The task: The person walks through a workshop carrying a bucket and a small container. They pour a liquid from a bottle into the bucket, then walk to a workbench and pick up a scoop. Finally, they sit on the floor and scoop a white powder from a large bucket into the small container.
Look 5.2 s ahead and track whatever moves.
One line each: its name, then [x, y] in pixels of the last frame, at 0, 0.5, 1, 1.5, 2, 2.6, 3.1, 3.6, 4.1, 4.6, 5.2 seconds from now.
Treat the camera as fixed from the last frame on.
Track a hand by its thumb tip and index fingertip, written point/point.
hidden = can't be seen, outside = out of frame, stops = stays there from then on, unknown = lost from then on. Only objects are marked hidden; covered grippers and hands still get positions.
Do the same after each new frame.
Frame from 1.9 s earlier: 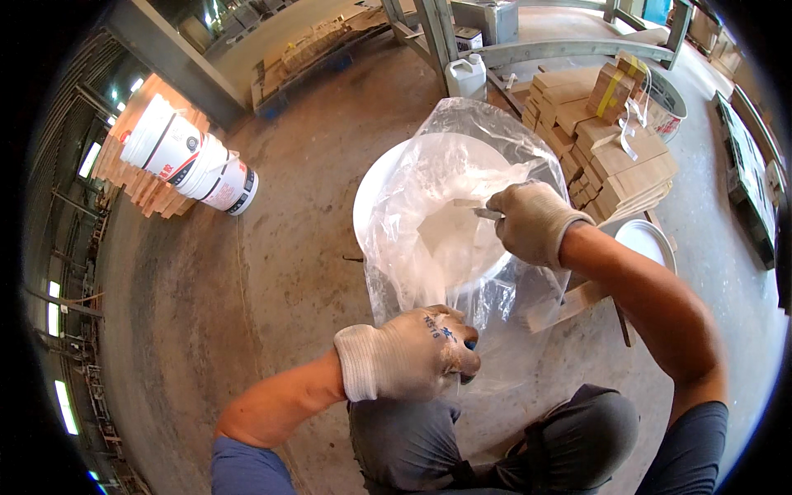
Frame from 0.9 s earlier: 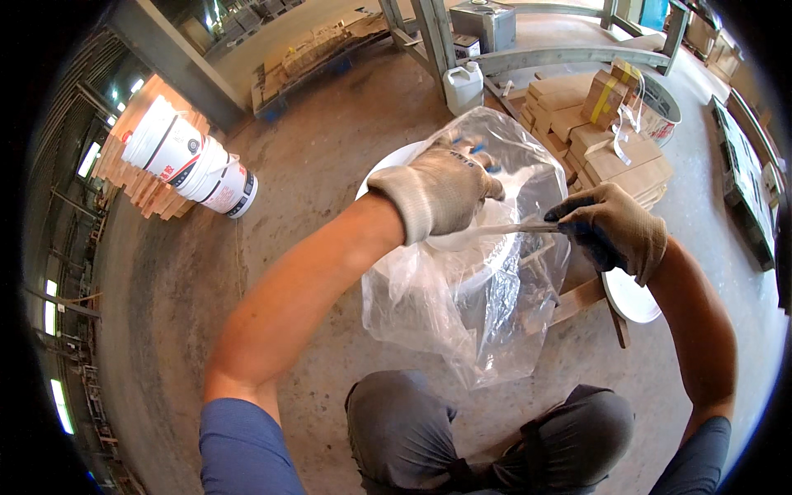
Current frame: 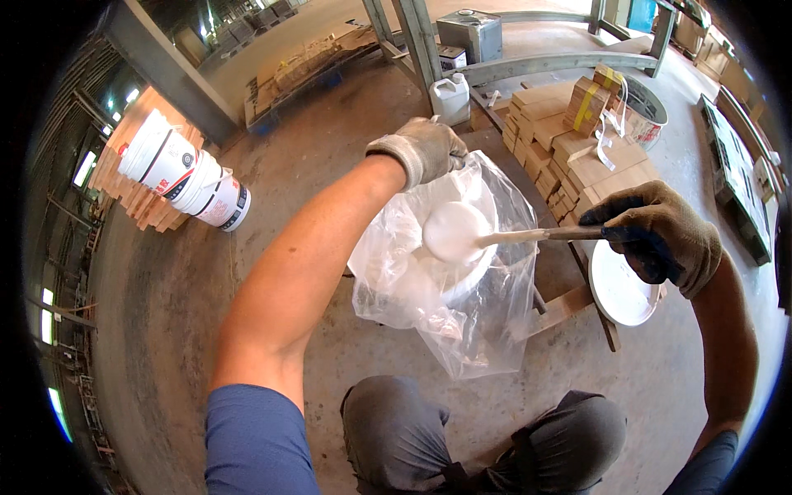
long-handled ladle: [507, 236] [522, 223] [578, 193] [556, 232] [558, 238] [543, 250] stops
clear plastic liner bag: [443, 262] [429, 269] [427, 253] stops
left hand: [458, 166]/[457, 162] [423, 195]/[430, 191] [406, 202]/[404, 193] [390, 198]/[384, 189] stops
right hand: [607, 222]/[599, 227] [646, 228]/[632, 197] [670, 204]/[659, 187] [607, 244]/[601, 240] [601, 277]/[590, 263] [588, 316]/[580, 285] [589, 318]/[580, 287] [586, 320]/[576, 290] [585, 317]/[577, 291] stops

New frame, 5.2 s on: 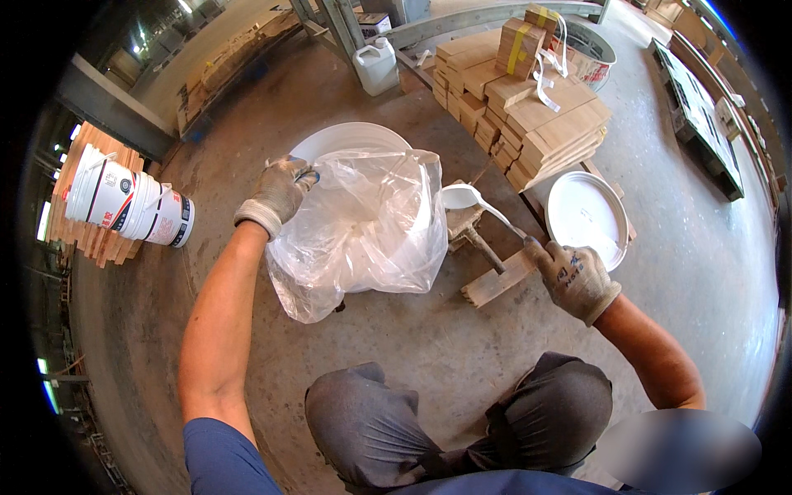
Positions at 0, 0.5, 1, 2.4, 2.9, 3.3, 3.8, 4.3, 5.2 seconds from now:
long-handled ladle: [490, 209] [495, 198] [501, 202] [464, 133] [388, 199] [370, 195] [381, 194] [384, 190] [393, 199]
clear plastic liner bag: [359, 229] [359, 228] [360, 230] [378, 224] [375, 218] [363, 206] [343, 214] [343, 219] [354, 215]
left hand: [311, 178]/[306, 170] [313, 179]/[307, 170] [312, 178]/[309, 170] [352, 120]/[351, 123] [321, 156]/[318, 150] [289, 105]/[287, 100] [315, 101]/[316, 100] [314, 105]/[310, 115] [322, 109]/[317, 118]
right hand: [551, 268]/[536, 239] [554, 240]/[540, 215] [557, 216]/[550, 209] [625, 133]/[600, 126] [481, 197]/[463, 186] [473, 199]/[445, 189] [425, 200]/[408, 186] [432, 201]/[409, 185] [460, 163]/[454, 175]

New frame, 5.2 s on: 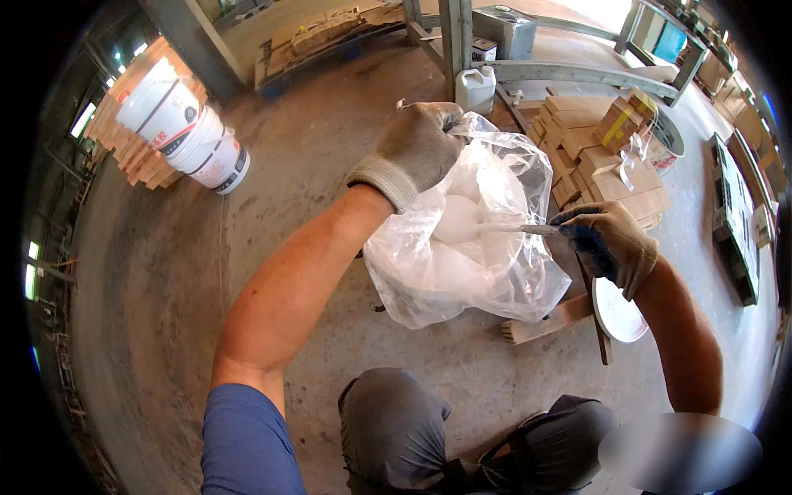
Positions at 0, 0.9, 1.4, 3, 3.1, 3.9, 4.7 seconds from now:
long-handled ladle: [497, 226] [523, 229] [540, 222] [573, 249] stops
clear plastic liner bag: [464, 230] [465, 231] [454, 222] [417, 217] stops
left hand: [469, 124]/[457, 128] [467, 129]/[453, 133] [410, 146]/[407, 142] [354, 165]/[337, 157] stops
right hand: [565, 216]/[555, 223] [621, 228]/[608, 221] [649, 217]/[636, 215] [610, 291]/[600, 273] [609, 293]/[600, 274] [603, 318]/[602, 290] [606, 321]/[602, 293]

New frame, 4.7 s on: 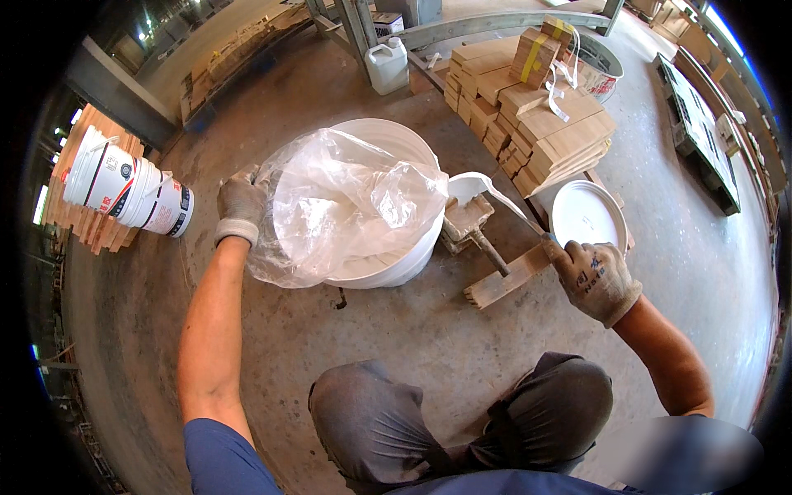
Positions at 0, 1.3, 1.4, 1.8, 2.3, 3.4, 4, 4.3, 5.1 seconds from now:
long-handled ladle: [501, 198] [497, 212] [497, 213] [496, 214] [497, 214] stops

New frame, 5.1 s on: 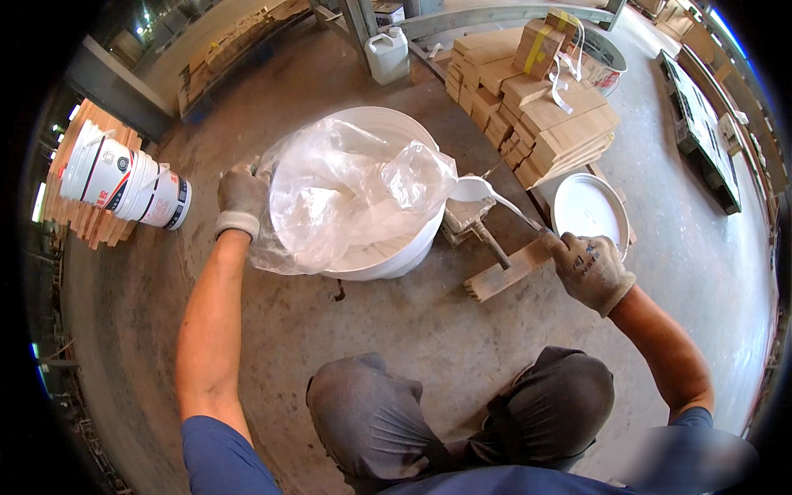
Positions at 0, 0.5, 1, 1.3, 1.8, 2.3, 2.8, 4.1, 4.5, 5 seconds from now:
long-handled ladle: [504, 202] [504, 206] [504, 205] [503, 203] [502, 204] [534, 184] [470, 118] [391, 216] [425, 236] [427, 229]
clear plastic liner bag: [350, 194] [350, 195] [352, 194] [353, 194] [354, 195] [353, 205] [363, 197] [368, 218] [377, 222] [374, 212]
left hand: [268, 166]/[255, 162] [270, 169]/[256, 164] [270, 167]/[259, 163] [270, 168]/[258, 164] [273, 167]/[262, 166] [291, 134]/[286, 142] [320, 107]/[319, 116] [394, 109]/[389, 107] [408, 226]/[416, 203] [395, 230]/[403, 202]
right hand: [558, 259]/[550, 237] [560, 261]/[550, 237] [562, 263]/[551, 238] [562, 261]/[550, 235] [562, 260]/[549, 237] [602, 228]/[596, 213] [626, 195]/[604, 149] [450, 257]/[418, 223] [475, 261]/[473, 251] [452, 244]/[454, 259]

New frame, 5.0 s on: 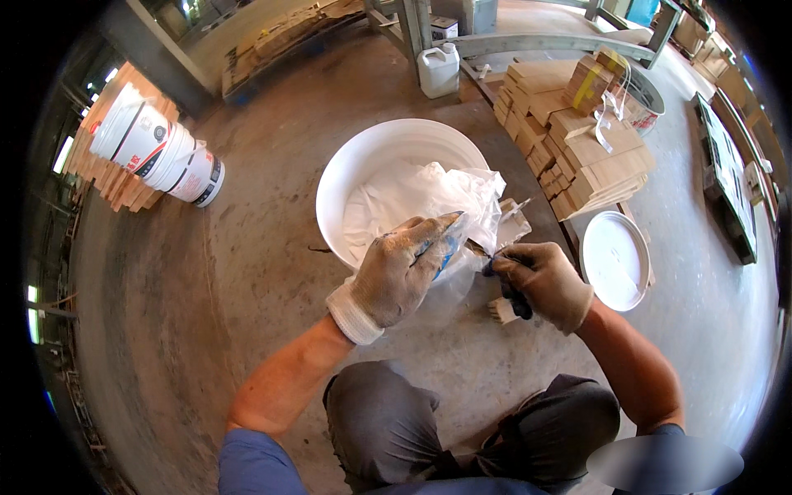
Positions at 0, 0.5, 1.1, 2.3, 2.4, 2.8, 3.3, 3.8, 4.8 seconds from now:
long-handled ladle: [471, 246] [475, 244] [474, 249] [470, 240] [473, 241] [479, 239] [475, 229] [472, 224] [459, 221]
clear plastic liner bag: [427, 223] [429, 222] [434, 228] [416, 225] [416, 219] [422, 214] [412, 209] [405, 212] [401, 211]
left hand: [445, 243]/[455, 217] [451, 240]/[462, 220] [461, 214]/[466, 130] [425, 278]/[443, 263] [433, 272]/[447, 257] [444, 187]/[440, 169] [450, 240]/[478, 201] [456, 242]/[464, 213] [456, 238]/[452, 211]
right hand: [494, 263]/[492, 278] [498, 257]/[499, 248] [503, 278]/[496, 259] [503, 265]/[502, 254] [502, 266]/[501, 255] [500, 265]/[501, 257] [503, 243]/[506, 243] [490, 224]/[497, 224] [527, 202]/[526, 205]

